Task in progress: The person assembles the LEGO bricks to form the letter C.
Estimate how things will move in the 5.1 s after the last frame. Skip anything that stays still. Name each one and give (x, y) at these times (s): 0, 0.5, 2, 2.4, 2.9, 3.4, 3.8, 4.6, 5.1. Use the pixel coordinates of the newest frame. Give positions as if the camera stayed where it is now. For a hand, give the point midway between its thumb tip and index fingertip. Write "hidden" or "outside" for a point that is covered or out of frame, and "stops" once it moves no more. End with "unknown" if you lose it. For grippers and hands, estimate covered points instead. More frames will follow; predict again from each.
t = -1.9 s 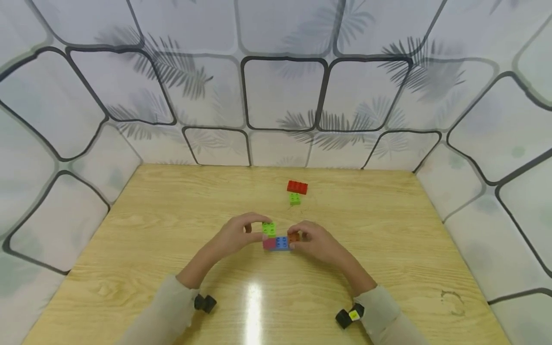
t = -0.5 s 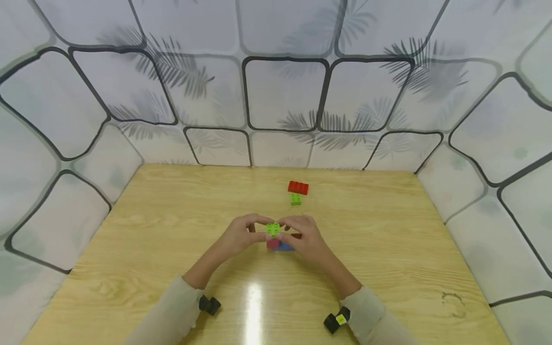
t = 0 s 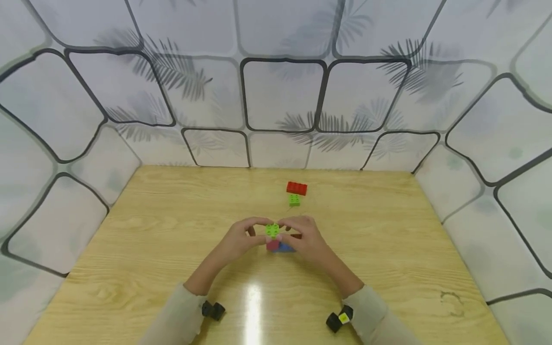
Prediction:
long red LEGO brick: (297, 188) (297, 188) (297, 188) (297, 188) (298, 188) (302, 187) (298, 192) (287, 219) (283, 224)
right hand: (275, 231) (276, 230) (301, 187) (300, 187) (300, 186) (304, 186) (301, 192) (290, 219) (286, 224)

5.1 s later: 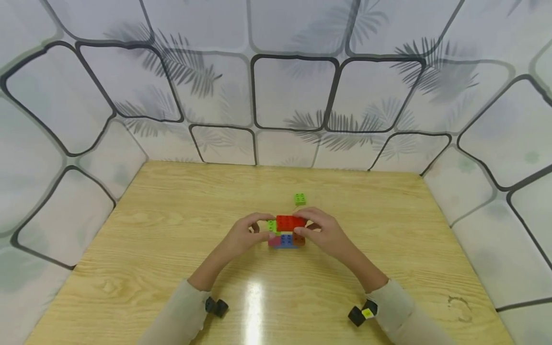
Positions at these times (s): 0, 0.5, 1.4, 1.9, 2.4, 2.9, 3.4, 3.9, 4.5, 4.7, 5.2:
right hand: (293, 223) (292, 223) (290, 223) (290, 225) (290, 224) (291, 224) (291, 223) (290, 223) (315, 203) (314, 203) (308, 196)

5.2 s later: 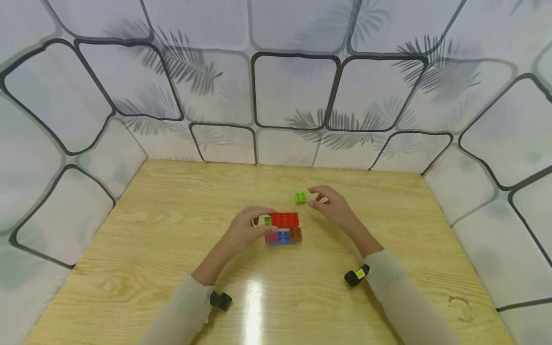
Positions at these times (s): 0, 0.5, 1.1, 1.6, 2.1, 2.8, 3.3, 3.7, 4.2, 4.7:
small lime green LEGO brick: (300, 198) (300, 198) (300, 198) (304, 200) (307, 209) (305, 225) stops
left hand: (279, 221) (278, 221) (278, 220) (278, 220) (281, 220) (293, 218) stops
right hand: (308, 196) (303, 195) (300, 196) (304, 198) (306, 209) (302, 224) stops

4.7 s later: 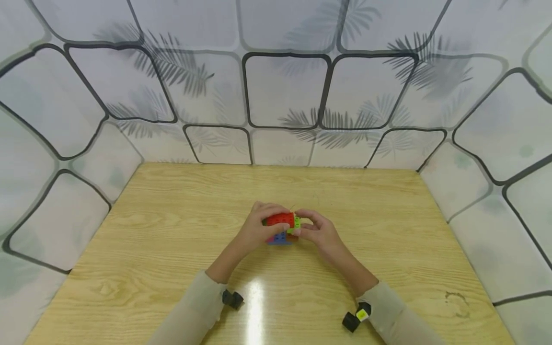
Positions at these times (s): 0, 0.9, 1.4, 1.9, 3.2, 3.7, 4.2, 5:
long red LEGO brick: (280, 219) (283, 220) (281, 219) (282, 220) (281, 219) (284, 218) (288, 211) (293, 210)
small lime green LEGO brick: (295, 225) (298, 224) (296, 223) (296, 224) (296, 222) (299, 223) (300, 220) (305, 218)
left hand: (290, 219) (293, 219) (289, 218) (280, 208) (264, 223) (268, 224) (270, 215) (278, 217)
right hand: (294, 221) (296, 220) (293, 219) (294, 220) (295, 221) (300, 222) (302, 220) (307, 217)

